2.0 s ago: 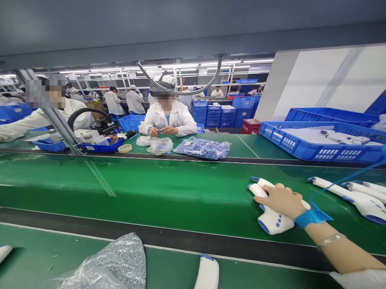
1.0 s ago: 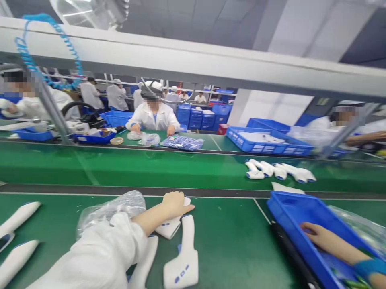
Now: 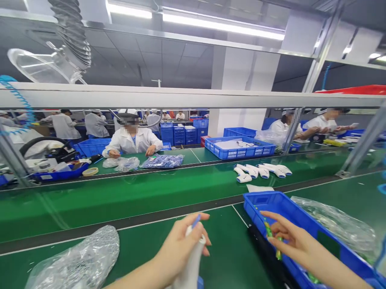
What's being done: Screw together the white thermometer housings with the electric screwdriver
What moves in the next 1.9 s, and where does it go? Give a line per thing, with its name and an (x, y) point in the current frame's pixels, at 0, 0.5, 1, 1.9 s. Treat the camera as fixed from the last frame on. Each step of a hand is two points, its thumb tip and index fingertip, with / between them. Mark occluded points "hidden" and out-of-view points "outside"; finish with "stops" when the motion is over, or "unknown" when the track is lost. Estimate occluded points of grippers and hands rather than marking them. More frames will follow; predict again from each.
white thermometer housing: (191, 263) (203, 280) (199, 282) outside
pair of green and yellow batteries: (273, 239) (206, 262) (201, 256) (187, 260)
left hand: (202, 220)/(206, 219) (195, 239)/(206, 237) (188, 246)/(202, 237) (176, 249)/(192, 240)
right hand: (267, 231)/(259, 217) (206, 252)/(202, 243) (199, 251)/(196, 243) (185, 260)/(183, 244)

